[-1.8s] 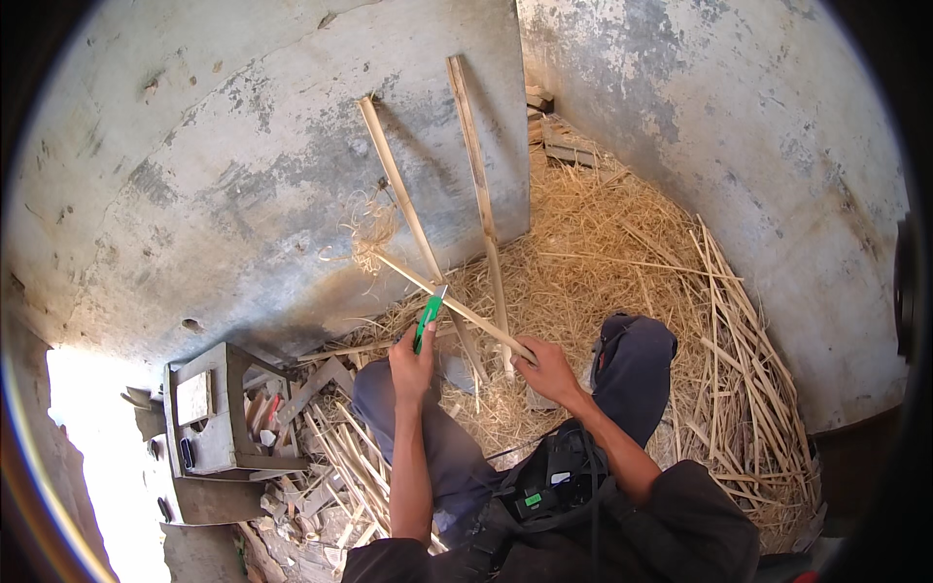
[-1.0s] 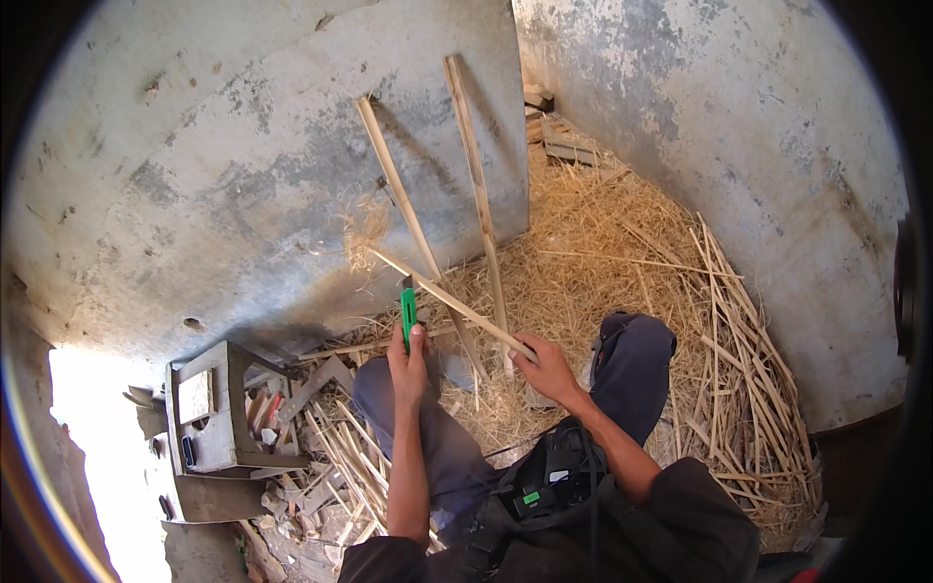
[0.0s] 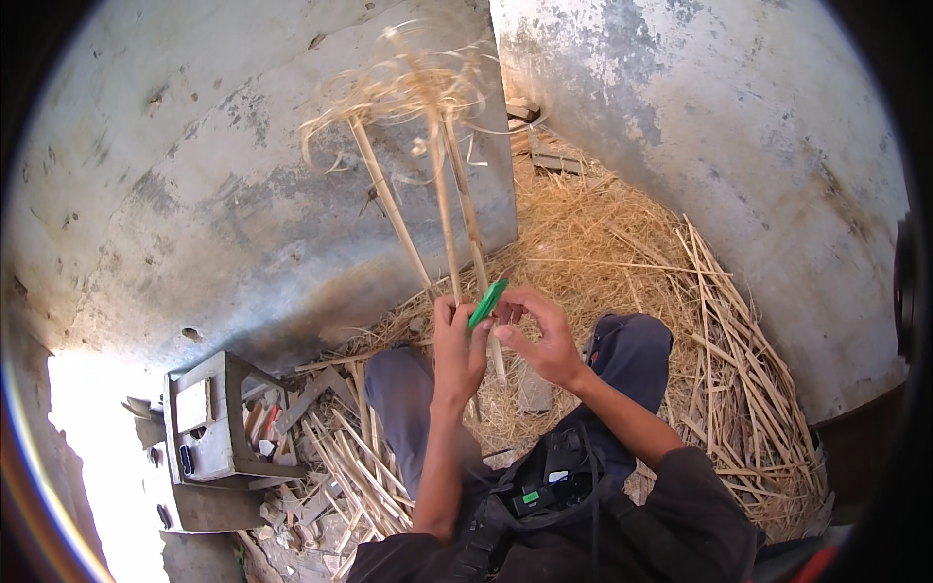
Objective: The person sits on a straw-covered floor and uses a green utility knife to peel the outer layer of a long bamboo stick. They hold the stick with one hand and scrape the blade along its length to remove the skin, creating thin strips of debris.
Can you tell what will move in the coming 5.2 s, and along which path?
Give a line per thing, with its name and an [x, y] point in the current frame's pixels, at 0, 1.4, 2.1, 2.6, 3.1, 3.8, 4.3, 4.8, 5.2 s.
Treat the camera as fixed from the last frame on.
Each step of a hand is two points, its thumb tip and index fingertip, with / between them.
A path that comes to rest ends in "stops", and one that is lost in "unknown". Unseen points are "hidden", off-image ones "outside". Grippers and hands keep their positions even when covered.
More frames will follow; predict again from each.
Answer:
green utility knife: [488, 303] [549, 278] [549, 265] [531, 252] [537, 233] [500, 314] [506, 304] [508, 298] [518, 278]
bamboo stick with curly shavings: [448, 240] [509, 230] [507, 243] [488, 271] [490, 292] [471, 289] [476, 282] [475, 285] [482, 294]
left hand: [486, 322]/[482, 308] [503, 354]/[500, 334] [468, 356]/[465, 300] [467, 380]/[462, 340] [469, 397]/[461, 364] [467, 380]/[454, 349] [471, 380]/[455, 349] [469, 381]/[455, 353] [470, 393]/[458, 366]
right hand: [497, 332]/[493, 302] [519, 300]/[533, 258] [527, 283]/[540, 245] [520, 261]/[529, 243] [527, 238]/[532, 225] [492, 331]/[496, 303] [497, 320]/[502, 293] [498, 312]/[505, 290] [505, 291]/[512, 270]

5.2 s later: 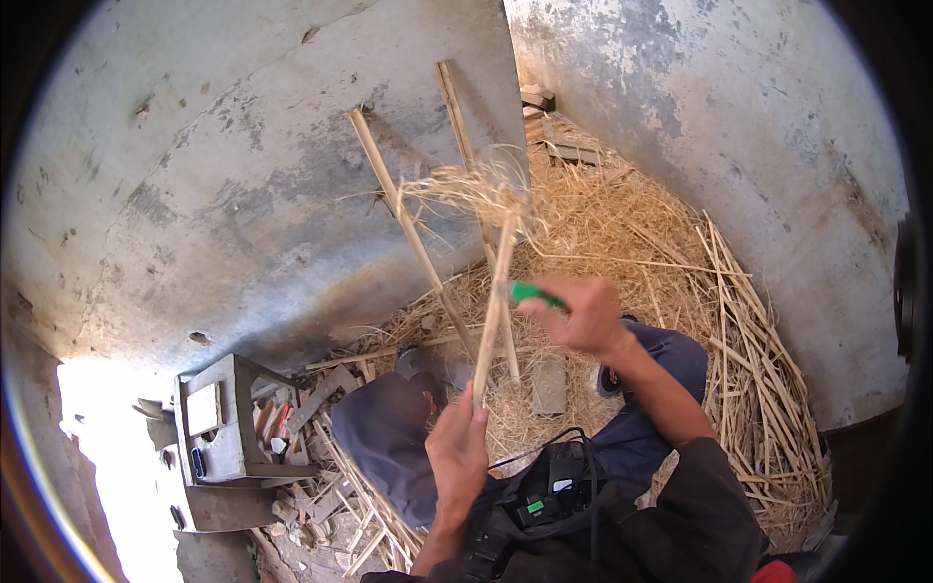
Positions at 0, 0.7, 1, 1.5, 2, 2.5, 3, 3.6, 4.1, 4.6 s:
green utility knife: [534, 294] [549, 256] [534, 304] [516, 342] [576, 266] [522, 342] [525, 336] [520, 331] [517, 329] [534, 300]
bamboo stick with curly shavings: [494, 309] [505, 324] [479, 315] [483, 304] [514, 326] [486, 306] [487, 307] [482, 309] [479, 312] [444, 323]
left hand: [481, 413]/[468, 385] [480, 423]/[474, 396] [467, 411]/[464, 384] [475, 400]/[467, 371] [493, 418]/[484, 390] [482, 405]/[462, 375] [482, 404]/[466, 376] [479, 407]/[464, 379] [477, 408]/[463, 382] [445, 407]/[442, 384]
right hand: [519, 309]/[526, 285] [549, 260]/[541, 268] [524, 318]/[528, 301] [503, 359]/[508, 331] [553, 277]/[563, 264] [510, 358]/[516, 331] [510, 353]/[517, 327] [506, 347]/[515, 322] [504, 343]/[514, 319] [516, 311]/[523, 293]

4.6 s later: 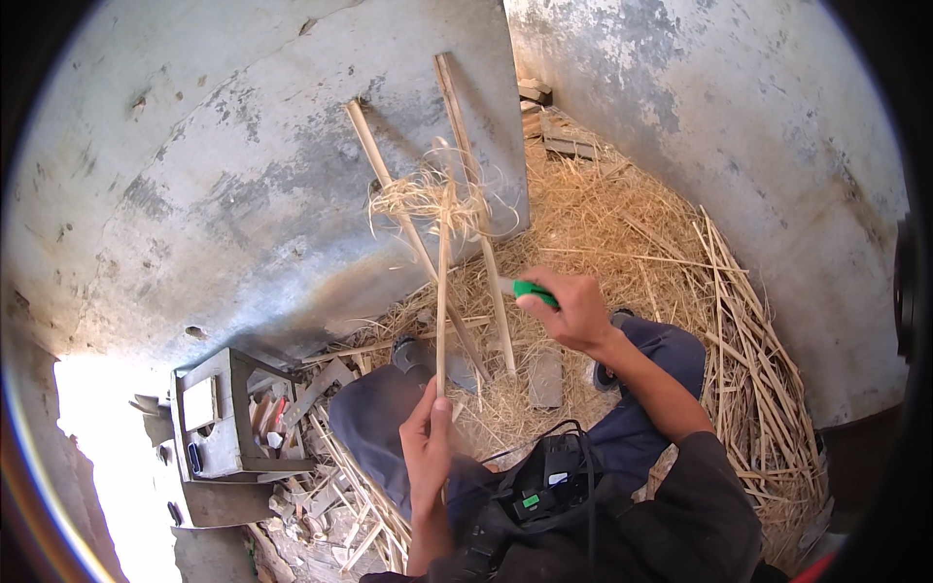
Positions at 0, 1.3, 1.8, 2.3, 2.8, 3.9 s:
green utility knife: [532, 291] [504, 331] [502, 330] [502, 319] [514, 285] [543, 222]
bamboo stick with curly shavings: [442, 315] [472, 304] [470, 306] [469, 310] [476, 317] [493, 315]
left hand: [443, 399]/[439, 376] [465, 392]/[469, 372] [462, 398]/[466, 374] [462, 399]/[468, 380] [468, 406]/[471, 388] [470, 417]/[478, 401]
right hand: [514, 302]/[521, 284] [492, 347]/[500, 323] [491, 345]/[500, 321] [489, 333]/[498, 309] [500, 295]/[511, 278] [542, 225]/[539, 230]

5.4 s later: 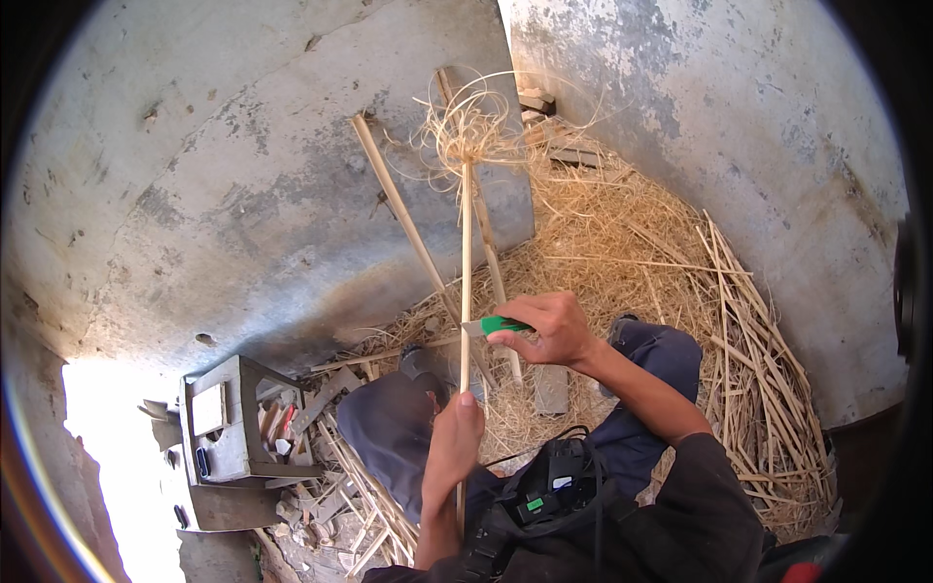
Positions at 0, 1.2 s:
green utility knife: [501, 325] [515, 357]
bamboo stick with curly shavings: [466, 306] [442, 341]
right hand: [490, 339]/[499, 315] [501, 333]/[494, 336]

